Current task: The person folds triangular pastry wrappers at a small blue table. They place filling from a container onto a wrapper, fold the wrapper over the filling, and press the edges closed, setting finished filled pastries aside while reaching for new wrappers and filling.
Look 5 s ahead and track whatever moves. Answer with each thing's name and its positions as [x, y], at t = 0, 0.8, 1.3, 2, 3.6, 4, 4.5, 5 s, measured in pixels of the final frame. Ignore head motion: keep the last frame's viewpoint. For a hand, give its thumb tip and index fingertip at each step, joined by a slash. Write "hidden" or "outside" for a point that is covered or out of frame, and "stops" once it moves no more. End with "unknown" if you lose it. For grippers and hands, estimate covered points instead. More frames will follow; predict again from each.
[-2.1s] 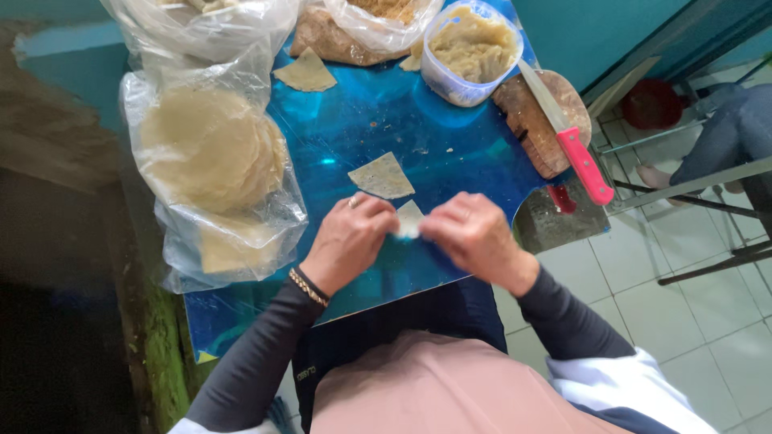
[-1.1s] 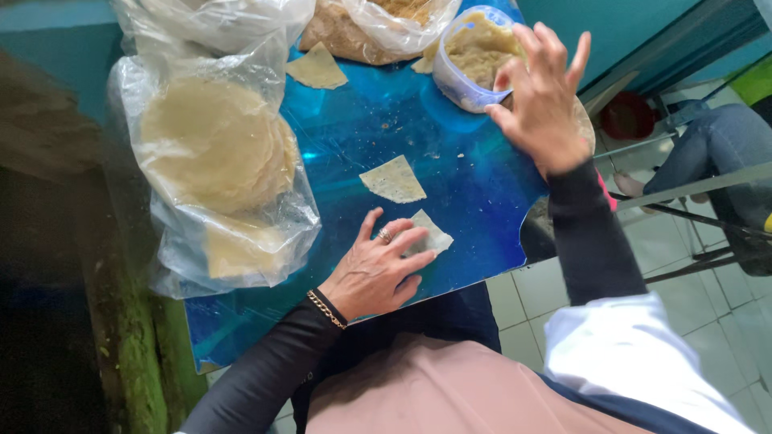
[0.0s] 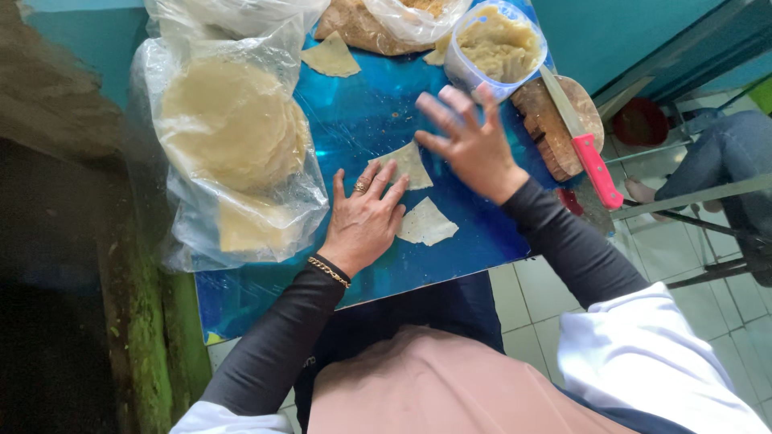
left hand: [401, 210]/[406, 177] [407, 233]/[414, 220] [398, 227]/[399, 217] [401, 224]/[398, 217] [401, 234]/[390, 228] [402, 231]/[392, 228] [415, 230]/[409, 224] [414, 235]/[417, 229]
right hand: [442, 144]/[421, 137] [493, 71]/[473, 60] outside [470, 126]/[468, 129] unknown

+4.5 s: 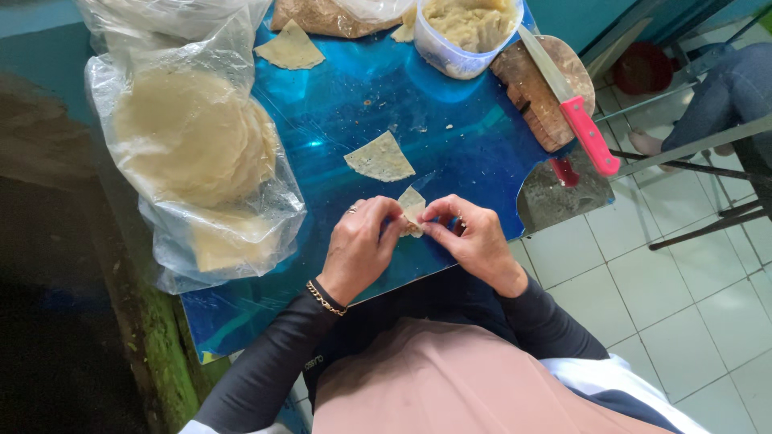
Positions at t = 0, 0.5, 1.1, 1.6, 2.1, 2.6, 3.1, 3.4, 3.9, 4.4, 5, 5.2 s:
triangular pastry wrapper: [411, 212] [411, 203] [411, 204] [411, 200] [410, 199] [412, 197] [409, 194] [413, 191] [396, 163] hidden hidden hidden
triangular pastry wrapper: [380, 159] [380, 159] [380, 159] [380, 159] [380, 159] [380, 159] [380, 159] [380, 159] [380, 159] [380, 159] [404, 136] [400, 155]
left hand: [403, 222]/[395, 217] [402, 227]/[405, 221] [401, 206]/[393, 197] [403, 212]/[400, 211] [405, 215]/[402, 212] [407, 214]/[404, 205] [406, 202]/[404, 196] [403, 200]/[406, 189] [388, 159]/[395, 163] [358, 164]/[358, 155] [394, 132]/[388, 124] [386, 157]/[379, 144]
right hand: [426, 225]/[427, 213] [415, 221]/[414, 212] [415, 227]/[412, 214] [415, 218]/[418, 210] [415, 209]/[420, 202] [416, 200]/[421, 197] [416, 203]/[419, 196] [421, 207]/[415, 186] [405, 157]/[406, 149] unknown

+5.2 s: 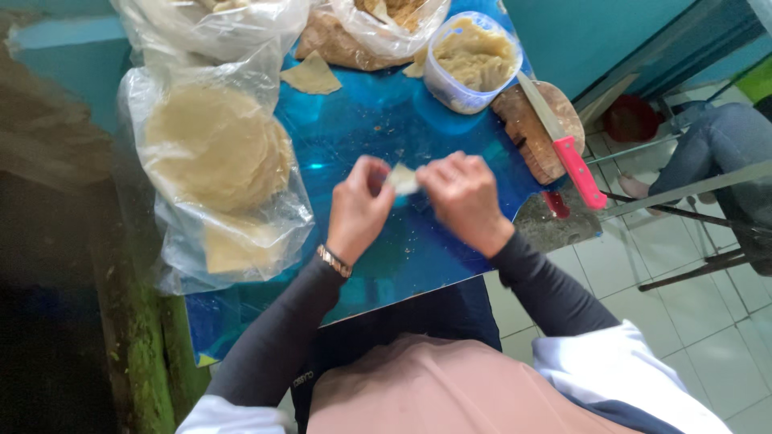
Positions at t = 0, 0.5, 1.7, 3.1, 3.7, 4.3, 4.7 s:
triangular pastry wrapper: [403, 180] [407, 198] [406, 194] [407, 197] [404, 197] [408, 197] [411, 196]
small white plastic spoon: [380, 10] [380, 10] hidden [417, 187] [410, 189] [412, 149] outside
left hand: [390, 181]/[384, 169] [388, 217]/[384, 216] [394, 222]/[384, 224] [396, 219]/[408, 186] [398, 226]/[406, 198] [397, 223]/[398, 202] [407, 230]/[409, 199]
right hand: [429, 182]/[423, 176] [469, 109]/[477, 94] [385, 11]/outside [430, 184]/[418, 178] [430, 196]/[416, 181] [444, 148]/[433, 139] [411, 7]/[409, 10]

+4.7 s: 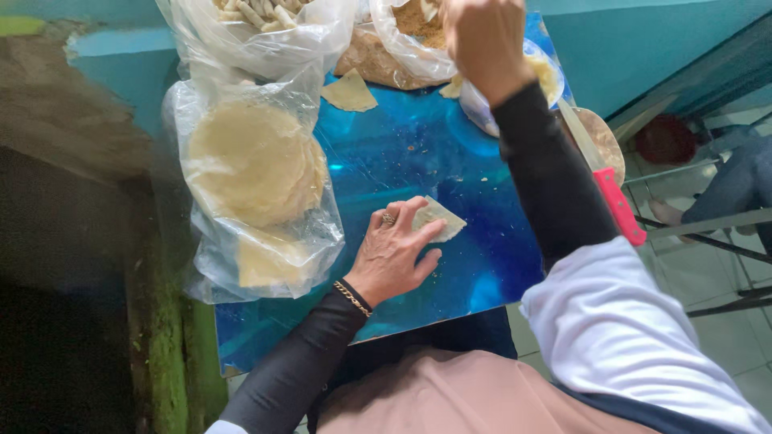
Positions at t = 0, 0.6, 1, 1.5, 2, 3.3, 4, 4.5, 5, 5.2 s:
triangular pastry wrapper: [440, 221] [432, 223] [434, 224] [427, 213] [429, 213] [431, 202] [424, 193] hidden hidden hidden
left hand: [434, 254]/[438, 224] [413, 231]/[404, 229] [435, 242]/[427, 225] [421, 233]/[421, 230] [421, 222]/[419, 220] [426, 212]/[425, 212] [417, 194]/[422, 179] [408, 203]/[417, 190] stops
right hand: [454, 32]/[452, 35] [453, 222]/[460, 218] [442, 240]/[445, 221] [437, 232]/[436, 225] [442, 237]/[437, 226] [436, 215]/[439, 211] [437, 221]/[437, 190] unknown

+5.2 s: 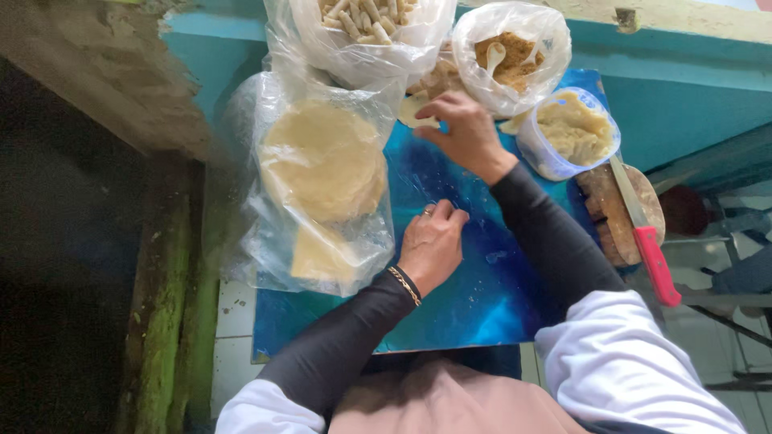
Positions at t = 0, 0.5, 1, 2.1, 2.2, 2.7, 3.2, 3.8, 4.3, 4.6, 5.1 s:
triangular pastry wrapper: [414, 113] [432, 141] [461, 199] [458, 215] [461, 216] [475, 207] [464, 212] [467, 213] [470, 217] [472, 213] [479, 222]
left hand: [456, 228]/[465, 220] [435, 183]/[436, 168] [456, 204]/[458, 201] [448, 206]/[448, 196] [451, 207]/[453, 199] [465, 220]/[472, 222] [461, 217]/[469, 220] [462, 217]/[467, 219] [466, 221]/[466, 216] [464, 220]/[461, 218] [464, 231]/[460, 230]
right hand: [421, 119]/[425, 109] [443, 134]/[440, 134] [468, 212]/[470, 202] [483, 205]/[478, 181] [490, 205]/[473, 186] [486, 195]/[494, 180] [474, 216]/[475, 208] [473, 227]/[475, 213] [478, 213]/[473, 212] [487, 204]/[480, 207] [481, 206]/[475, 207]

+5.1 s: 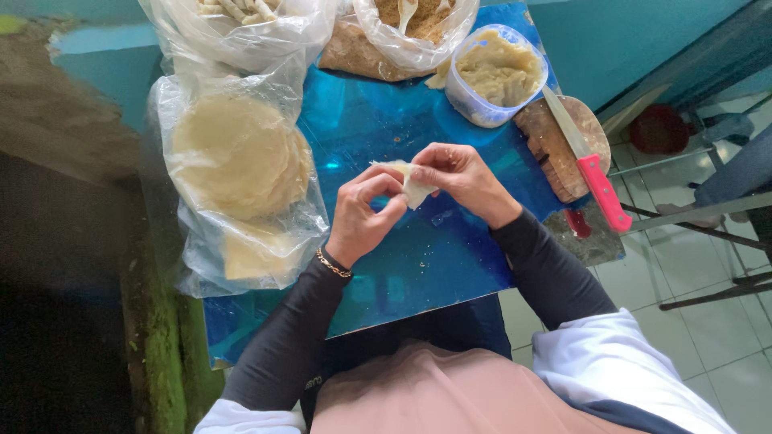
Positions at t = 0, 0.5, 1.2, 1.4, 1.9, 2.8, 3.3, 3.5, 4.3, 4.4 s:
triangular pastry wrapper: [415, 184] [412, 186] [406, 175] [406, 181] [408, 173] [411, 165] [401, 175] [403, 177] [415, 167] [425, 159]
left hand: [400, 197]/[397, 196] [400, 177]/[396, 168] [401, 179]/[392, 171] [400, 176]/[393, 172] [394, 171]/[389, 163] [396, 173]/[382, 161] [385, 170]/[377, 159] [384, 171]/[376, 162] [377, 169]/[368, 156] [376, 167]/[369, 156]
right hand: [415, 168]/[413, 170] [420, 170]/[411, 171] [414, 173]/[413, 166] [413, 177]/[411, 168] [420, 162]/[417, 158] [427, 159]/[426, 152] [414, 173]/[402, 154] [411, 171]/[411, 153] [429, 155]/[429, 142] [438, 144]/[437, 130]

